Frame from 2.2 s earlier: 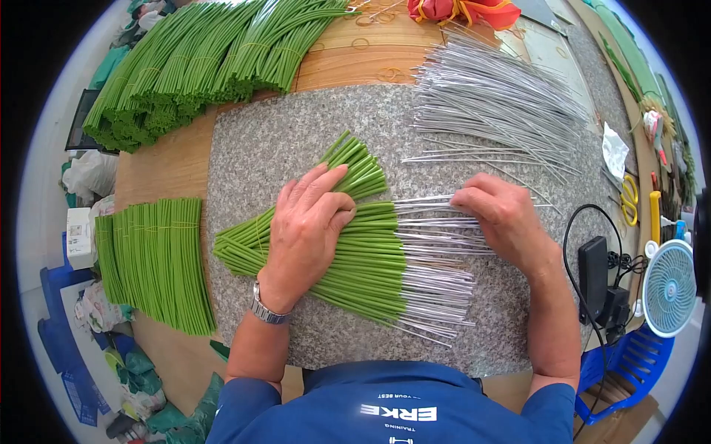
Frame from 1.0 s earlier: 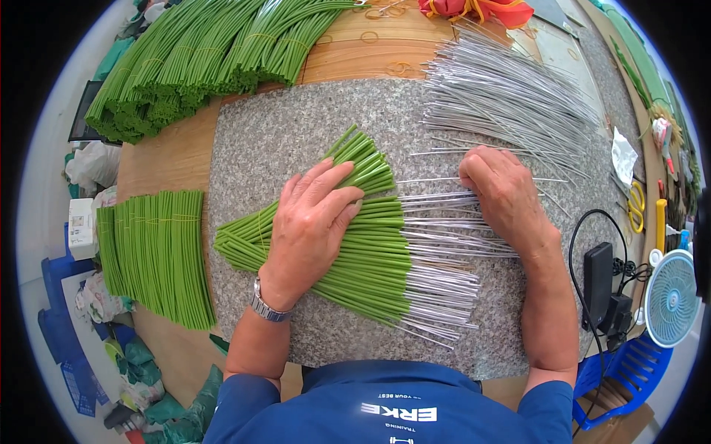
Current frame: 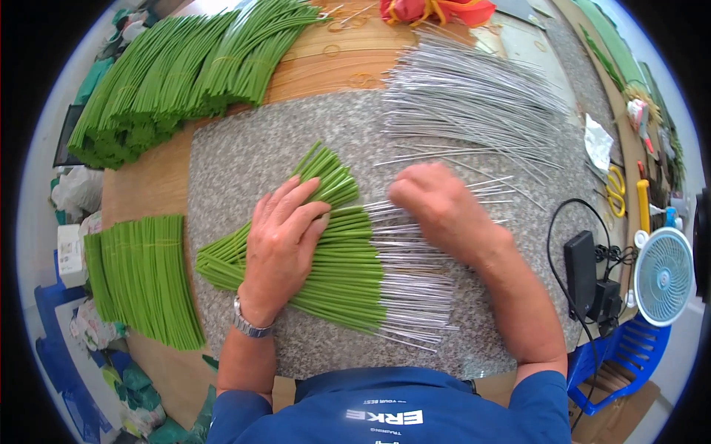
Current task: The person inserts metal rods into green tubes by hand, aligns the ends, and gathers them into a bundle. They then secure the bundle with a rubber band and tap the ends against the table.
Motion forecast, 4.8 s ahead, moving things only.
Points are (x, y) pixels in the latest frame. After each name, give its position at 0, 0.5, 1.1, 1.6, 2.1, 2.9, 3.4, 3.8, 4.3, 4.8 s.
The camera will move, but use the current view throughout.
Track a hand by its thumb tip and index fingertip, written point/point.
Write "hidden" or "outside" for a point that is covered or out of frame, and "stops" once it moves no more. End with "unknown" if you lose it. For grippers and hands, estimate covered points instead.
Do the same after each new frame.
thin metal rod: (458, 153) (458, 153) (469, 155) (446, 185) (447, 186) (425, 200) (424, 198) (452, 189) (444, 190) (427, 198)
right hand: (407, 205)/(398, 200) (447, 147)/(450, 129) (462, 145)/(458, 138) (435, 191)/(438, 187) (433, 193)/(437, 192) (419, 206)/(422, 203) (425, 202)/(420, 201) (441, 193)/(442, 194) (443, 193)/(440, 195) (398, 218)/(386, 212)

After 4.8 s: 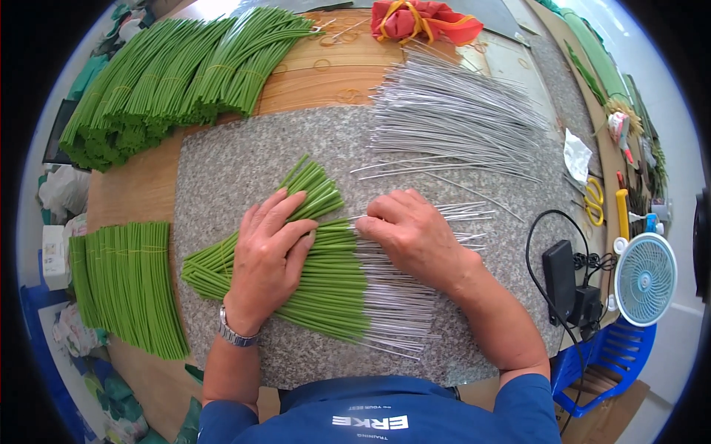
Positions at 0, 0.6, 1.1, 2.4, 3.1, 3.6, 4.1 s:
thin metal rod: (440, 168) (441, 170) (441, 182) (438, 198) stops
right hand: (381, 230)/(370, 225) (431, 173)/(431, 170) (429, 184)/(428, 180) (427, 204)/(422, 201) stops

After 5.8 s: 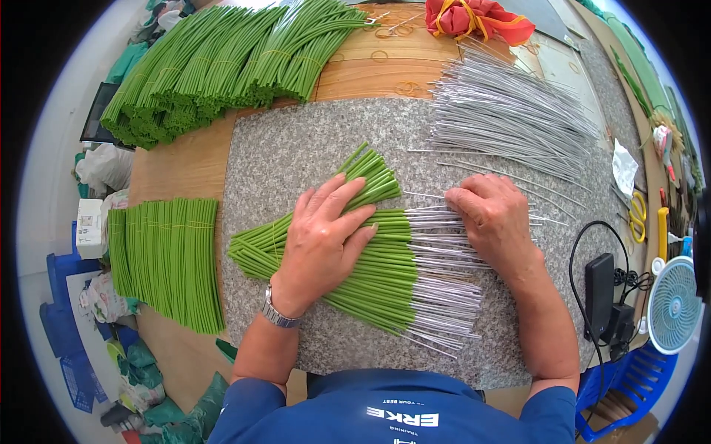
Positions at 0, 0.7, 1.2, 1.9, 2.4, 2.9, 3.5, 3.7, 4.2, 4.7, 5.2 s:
thin metal rod: (487, 204) (471, 203) (462, 213) hidden hidden hidden hidden hidden hidden hidden hidden
thin metal rod: (511, 179) (511, 179) (511, 179) (501, 190) (480, 200) (479, 202) (466, 202) (460, 204) (464, 206) (468, 212) hidden
right hand: (463, 204)/(453, 200) (452, 206)/(444, 205) (427, 224)/(406, 209) (490, 186)/(488, 181) (476, 204)/(458, 194) (477, 206)/(459, 197) (453, 207)/(441, 203) (444, 206)/(435, 203) (438, 213)/(425, 205) (424, 214)/(408, 206) (505, 169)/(510, 164)

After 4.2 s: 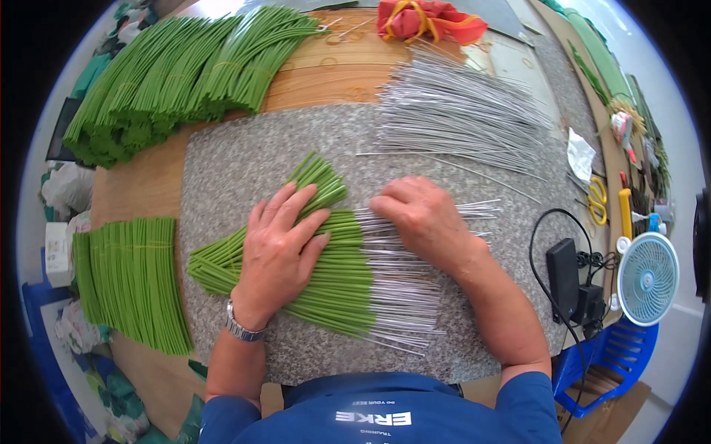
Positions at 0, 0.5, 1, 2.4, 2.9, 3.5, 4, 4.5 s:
thin metal rod: (472, 171) (472, 171) (472, 167) (438, 195) (438, 196) (414, 207) hidden hidden
thin metal rod: hidden hidden hidden (441, 160) (441, 160) (441, 160) (443, 168) (426, 184)
right hand: (392, 215)/(378, 208) (377, 217)/(361, 211) (457, 167)/(462, 161) (427, 203)/(406, 193) (427, 202)/(405, 193) (386, 220)/(368, 208) (420, 170)/(420, 166) (409, 184)/(403, 179)

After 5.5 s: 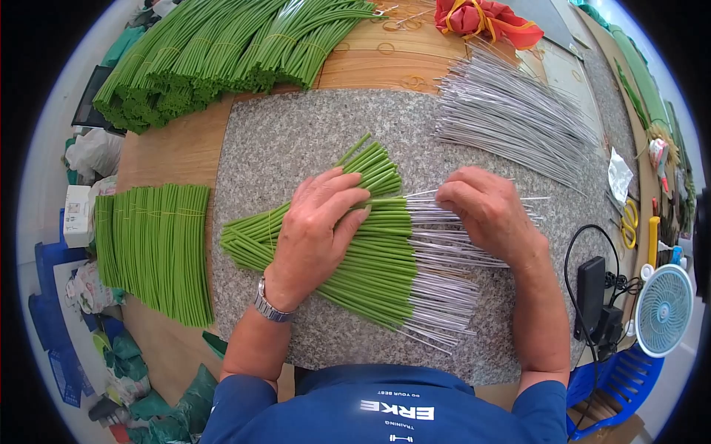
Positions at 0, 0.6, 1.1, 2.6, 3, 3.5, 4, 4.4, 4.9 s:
thin metal rod: hidden hidden hidden (486, 180) (488, 173) (493, 191) (488, 198) (460, 221) hidden
left hand: (362, 214)/(364, 196) (361, 221)/(361, 205) (364, 214)/(364, 193) (372, 231)/(373, 206) unknown
right hand: (452, 205)/(445, 199) (431, 210)/(439, 194) (429, 227)/(439, 221) (465, 181)/(467, 181) (468, 179)/(477, 173) (469, 192)/(469, 191) (463, 200)/(463, 200) (431, 214)/(423, 210) (460, 181)/(464, 179)

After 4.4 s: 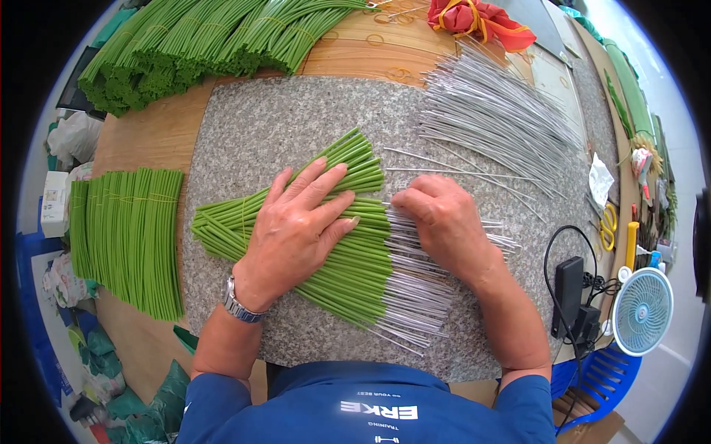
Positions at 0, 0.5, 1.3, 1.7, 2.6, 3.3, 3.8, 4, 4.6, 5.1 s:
thin metal rod: (464, 173) (463, 177) (462, 192) (446, 194) hidden hidden hidden hidden hidden hidden
thin metal rod: (463, 170) (463, 170) (463, 170) (463, 170) (467, 173) (482, 185) (472, 196) (472, 194) (447, 199) hidden
right hand: (410, 207)/(401, 202) (441, 175)/(445, 173) (441, 194)/(447, 188) (430, 198)/(427, 196) (455, 173)/(458, 167) (463, 181)/(457, 178) (453, 197)/(449, 192) (453, 194)/(449, 190) (418, 206)/(410, 204) (464, 168)/(473, 163)

